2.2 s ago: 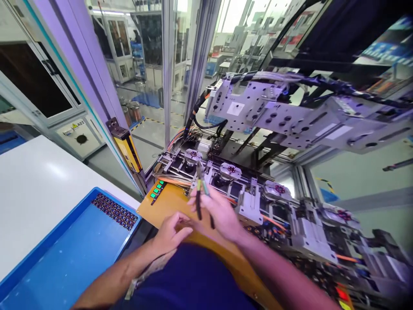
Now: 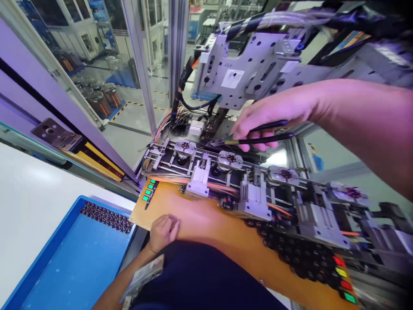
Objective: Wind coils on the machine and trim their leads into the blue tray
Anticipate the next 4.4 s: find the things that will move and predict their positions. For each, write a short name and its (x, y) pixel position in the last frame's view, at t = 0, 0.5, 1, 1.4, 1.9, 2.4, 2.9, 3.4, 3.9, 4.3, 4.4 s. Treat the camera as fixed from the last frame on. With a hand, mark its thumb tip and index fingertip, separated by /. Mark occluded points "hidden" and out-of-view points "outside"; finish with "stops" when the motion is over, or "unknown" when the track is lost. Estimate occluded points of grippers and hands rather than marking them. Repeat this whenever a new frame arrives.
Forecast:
black-handled wire cutters: (252, 138) (269, 156) (265, 156) (339, 159) (355, 173) (352, 172) outside outside outside outside outside
left hand: (175, 222)/(177, 224) (177, 220)/(176, 220) (176, 220)/(175, 220) (177, 219)/(175, 220) (177, 217)/(175, 218) (177, 218)/(175, 219) (177, 218)/(174, 218) stops
right hand: (233, 125)/(236, 134) (249, 154)/(258, 165) (244, 157)/(251, 165) (305, 155)/(317, 169) (319, 170)/(333, 183) (312, 170)/(335, 183) (390, 174)/(375, 178) outside (410, 189)/outside outside/(404, 196) outside/(380, 209)

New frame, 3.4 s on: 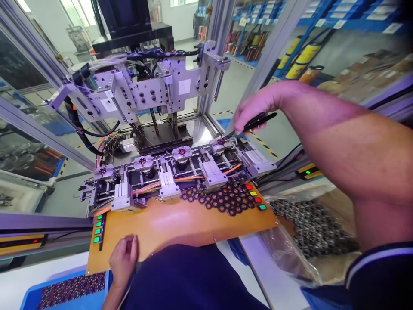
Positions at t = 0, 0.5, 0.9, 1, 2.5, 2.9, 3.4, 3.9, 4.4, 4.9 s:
black-handled wire cutters: (248, 126) (247, 127) (239, 131) (224, 155) (174, 222) stops
copper-wound stator ring: (105, 171) (105, 171) (105, 171) (105, 171) (110, 174) (102, 179) (132, 235) stops
copper-wound stator ring: (143, 161) (143, 161) (143, 161) (143, 161) (142, 164) (138, 165) (139, 231) stops
copper-wound stator ring: (181, 152) (181, 152) (181, 152) (181, 152) (181, 152) (181, 152) (181, 152) (181, 152) (183, 152) (175, 159)
left hand: (136, 239)/(133, 241) (136, 239)/(133, 241) (135, 239)/(133, 242) (136, 240)/(134, 242) (111, 180)/(109, 177) (97, 182)/(98, 180) (133, 237)/(136, 237) (152, 202)/(151, 192) (183, 162)/(183, 156) (174, 169)/(173, 166)
right hand: (232, 133)/(242, 136) (230, 134)/(240, 136) (232, 136)/(227, 140) (229, 164)/(212, 157) (145, 173)/(145, 168) (138, 171)/(142, 171) (141, 241)/(143, 238) (216, 153)/(214, 150) (221, 151)/(218, 146) (219, 143)/(225, 145)

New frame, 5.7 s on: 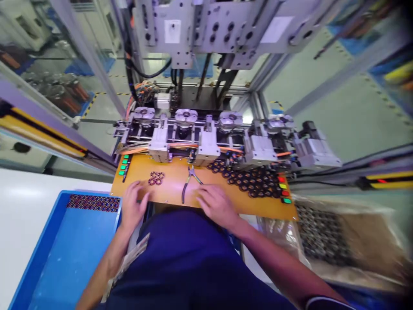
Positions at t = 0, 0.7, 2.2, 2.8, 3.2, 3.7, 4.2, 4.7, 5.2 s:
bare black stator core: hidden (223, 186) (143, 113) (144, 114) (142, 116) (144, 111) stops
bare black stator core: hidden hidden hidden hidden hidden hidden (248, 185) (214, 193) (188, 189)
left hand: (149, 193)/(145, 187) (187, 198)/(188, 189) (147, 179)/(144, 173) (148, 178)/(146, 173) (149, 178)/(147, 173) (142, 135)/(139, 123) (153, 117)/(143, 102) (203, 200)/(204, 186) (189, 194)/(191, 182)
right hand: (199, 195)/(197, 193) (222, 188)/(219, 190) (145, 115)/(143, 118) (145, 115)/(147, 120) (155, 121)/(145, 122) (190, 141)/(170, 123) (246, 188)/(241, 182) (221, 196)/(214, 194) (192, 192)/(186, 193)

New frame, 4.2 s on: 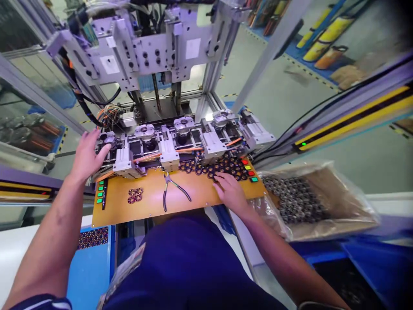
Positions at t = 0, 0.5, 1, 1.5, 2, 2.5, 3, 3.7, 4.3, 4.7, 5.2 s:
bare black stator core: (216, 179) (181, 198) (149, 203) (135, 183) (144, 130) stops
bare black stator core: hidden hidden hidden hidden hidden hidden hidden (227, 177) (184, 193) (158, 197) (184, 116)
left hand: (112, 144)/(100, 132) (169, 208)/(170, 194) (155, 207)/(151, 196) (138, 200)/(128, 188) (125, 200)/(120, 195) (127, 199)/(122, 194) (124, 201)/(120, 195) (150, 146)/(145, 129) (178, 203)/(181, 189) (165, 204)/(162, 190) (125, 203)/(116, 197)
right hand: (215, 182)/(211, 177) (187, 199)/(182, 198) (155, 204)/(149, 208) (141, 179)/(136, 184) (145, 132)/(145, 136) (145, 132)/(148, 136) (157, 134)/(144, 134) (227, 180)/(223, 174) (193, 194)/(188, 193) (162, 201)/(158, 205) (188, 118)/(186, 121)

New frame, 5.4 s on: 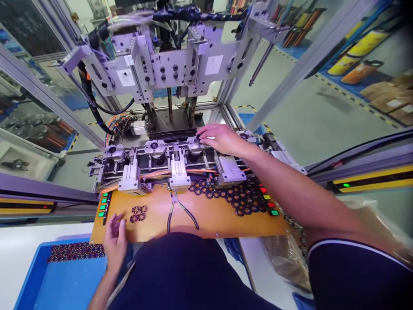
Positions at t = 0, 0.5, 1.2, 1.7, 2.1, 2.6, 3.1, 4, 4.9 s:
bare black stator core: hidden hidden hidden (243, 210) (207, 242) (183, 242) (252, 125) (243, 134) (246, 134)
left hand: (124, 221)/(117, 214) (125, 219)/(120, 213) (122, 219)/(119, 213) (146, 219)/(143, 209) (203, 247)/(208, 236) (184, 248)/(184, 233) (123, 224)/(113, 215) (126, 221)/(119, 217) (138, 219)/(126, 208)
right hand: (200, 140)/(197, 143) (198, 141)/(195, 144) (228, 165)/(217, 154) (241, 214)/(237, 212) (214, 245)/(212, 247) (185, 247)/(180, 249) (253, 130)/(249, 132) (256, 140)/(238, 138) (268, 146)/(250, 134)

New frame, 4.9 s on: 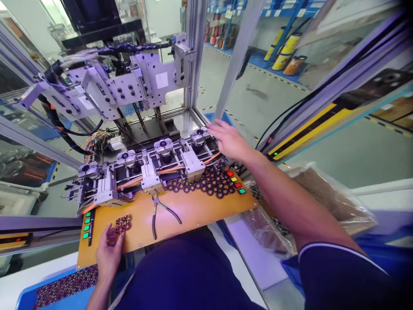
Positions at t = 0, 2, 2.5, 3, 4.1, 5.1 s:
copper-wound stator ring: (119, 230) (106, 246) (106, 281) outside outside outside
left hand: (124, 231)/(113, 224) (111, 246)/(97, 242) (113, 273)/(93, 274) outside outside outside

